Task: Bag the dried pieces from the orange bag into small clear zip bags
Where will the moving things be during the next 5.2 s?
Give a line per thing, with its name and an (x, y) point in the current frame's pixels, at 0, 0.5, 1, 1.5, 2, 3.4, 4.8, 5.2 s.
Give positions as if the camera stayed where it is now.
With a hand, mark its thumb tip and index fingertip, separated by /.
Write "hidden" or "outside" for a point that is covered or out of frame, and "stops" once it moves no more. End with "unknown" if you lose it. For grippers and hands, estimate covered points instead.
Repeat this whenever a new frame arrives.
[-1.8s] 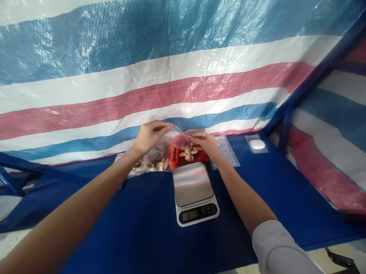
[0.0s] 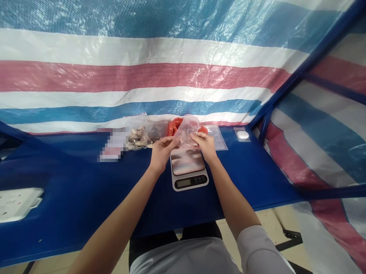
small clear zip bag: (186, 132) (183, 135) (182, 141) (183, 144) (187, 147) (184, 154) stops
left hand: (181, 140)/(178, 140) (176, 143)/(175, 146) (175, 144)/(175, 144) (181, 138)/(178, 139) (185, 146)/(182, 146) (174, 140)/(174, 142) (175, 141)/(174, 144) (178, 143)/(178, 145)
right hand: (190, 132)/(190, 134) (186, 144)/(188, 135) (189, 145)/(189, 136) (191, 141)/(188, 139) (194, 133)/(192, 135) (192, 136)/(193, 139) (189, 138)/(189, 141) (189, 138)/(188, 141)

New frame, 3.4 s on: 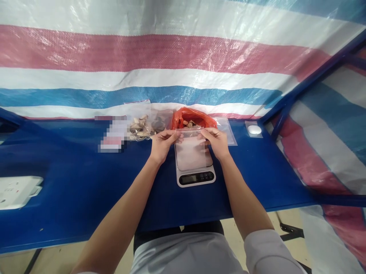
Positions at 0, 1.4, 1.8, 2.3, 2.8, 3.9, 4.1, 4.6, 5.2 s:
small clear zip bag: (190, 148) (190, 150) (191, 150) (209, 141) (230, 129) (225, 128) (225, 129) (223, 130) (226, 132)
left hand: (181, 132)/(180, 135) (182, 133)/(180, 137) (185, 136)/(184, 139) (205, 125)/(203, 129) (227, 138)/(227, 139) (226, 148)/(224, 146) (226, 149)/(225, 146) (227, 150)/(224, 147) (213, 142)/(213, 139)
right hand: (201, 129)/(200, 132) (197, 131)/(196, 134) (197, 131)/(195, 134) (217, 126)/(215, 125) (232, 118)/(232, 119) (229, 119)/(227, 117) (220, 125)/(215, 122) (215, 128)/(210, 124) (221, 138)/(214, 133)

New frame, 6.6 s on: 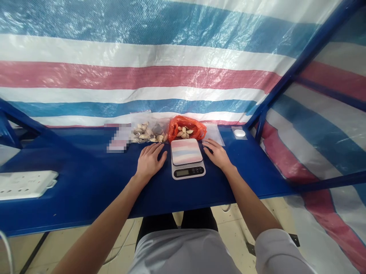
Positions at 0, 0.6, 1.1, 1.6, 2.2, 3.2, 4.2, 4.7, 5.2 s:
small clear zip bag: (141, 127) (141, 127) (140, 130) (146, 118) (173, 142) (176, 142) (172, 145) stops
left hand: (165, 151)/(164, 145) (152, 134)/(152, 126) (148, 131)/(151, 128) (152, 125)/(154, 122) (169, 140)/(169, 137) (178, 135)/(179, 136) (179, 132)/(177, 139) (180, 135)/(177, 140) (178, 133)/(176, 138)
right hand: (205, 148)/(201, 144) (203, 146)/(200, 141) (203, 146)/(200, 141) (202, 141)/(199, 136) (182, 131)/(180, 127) (180, 136)/(180, 135) (177, 140)/(177, 140) stops

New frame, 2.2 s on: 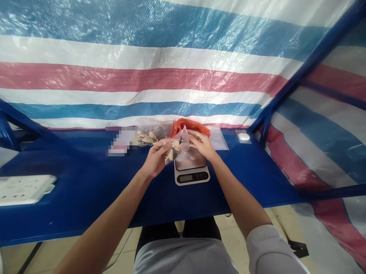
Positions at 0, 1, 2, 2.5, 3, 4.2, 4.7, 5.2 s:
left hand: (173, 144)/(173, 141) (182, 139)/(183, 140) (183, 136)/(180, 143) (184, 139)/(181, 144) (182, 137)/(180, 142) (186, 142)/(183, 147) (183, 142)/(179, 147) (183, 141)/(180, 146)
right hand: (187, 135)/(183, 131) (184, 140)/(183, 139) (181, 144)/(181, 144) (181, 144)/(181, 146) (181, 144)/(181, 146) (183, 144)/(183, 146) (186, 142)/(186, 144) (183, 144)/(183, 147)

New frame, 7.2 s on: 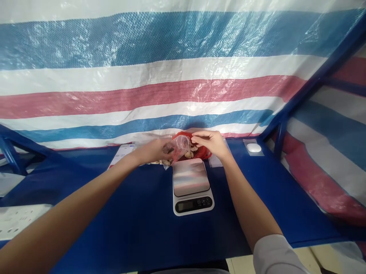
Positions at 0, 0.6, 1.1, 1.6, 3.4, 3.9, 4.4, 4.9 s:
small clear zip bag: (179, 146) (184, 140) (189, 135) (188, 136) (186, 131) (185, 132) (183, 129) (183, 127)
left hand: (177, 156)/(177, 151) (180, 146)/(178, 142) (184, 140)/(181, 139) (183, 138)/(181, 133) (180, 125)/(179, 126) (179, 124)/(177, 126) (178, 120)/(176, 122) (176, 123)/(172, 123)
right hand: (191, 140)/(189, 137) (195, 135)/(195, 138) (200, 130)/(197, 132) (198, 135)/(196, 136) (198, 136)/(195, 139) (197, 139)/(194, 142) (195, 137)/(192, 139) (197, 133)/(193, 134)

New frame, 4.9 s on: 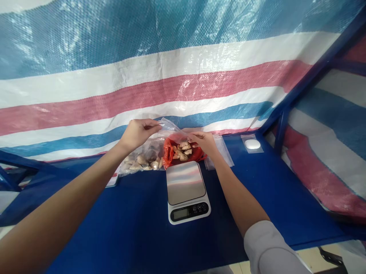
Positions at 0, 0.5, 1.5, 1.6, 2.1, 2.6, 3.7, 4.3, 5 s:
small clear zip bag: (173, 131) (175, 141) (200, 155) (203, 155) (214, 157) (220, 153) (218, 151) stops
left hand: (164, 128)/(161, 127) (164, 140)/(161, 140) unknown
right hand: (189, 136)/(186, 136) (193, 138)/(192, 136) (208, 154)/(206, 151) (212, 152)/(210, 148) (222, 146)/(221, 146) (226, 136)/(226, 137) (222, 138)/(221, 135) (214, 152)/(209, 147) (220, 151)/(214, 146)

